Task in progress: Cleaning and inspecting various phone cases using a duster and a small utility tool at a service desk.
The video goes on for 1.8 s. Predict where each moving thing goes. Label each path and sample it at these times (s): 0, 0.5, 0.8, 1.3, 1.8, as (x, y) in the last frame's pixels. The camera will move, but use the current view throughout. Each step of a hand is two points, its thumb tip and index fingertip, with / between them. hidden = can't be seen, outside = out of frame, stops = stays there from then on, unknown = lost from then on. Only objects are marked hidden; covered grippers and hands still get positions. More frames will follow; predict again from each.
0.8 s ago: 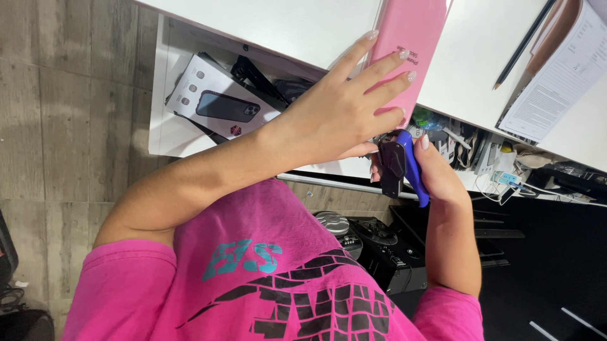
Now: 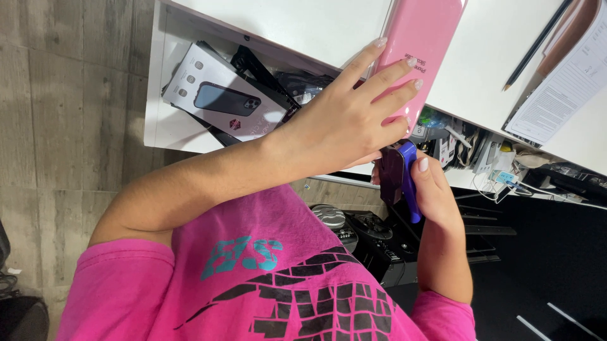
blue and black plier stapler: (398, 176) (398, 176) (399, 176) (399, 175) (396, 204)
left hand: (401, 117)/(397, 120) (394, 129)/(395, 121) (386, 145)/(392, 124) (383, 153)/(393, 122) (371, 158)/(406, 120)
right hand: (417, 159)/(380, 170) (422, 156)/(380, 171) (418, 157)/(382, 175) (419, 157)/(383, 169) (418, 187)/(372, 189)

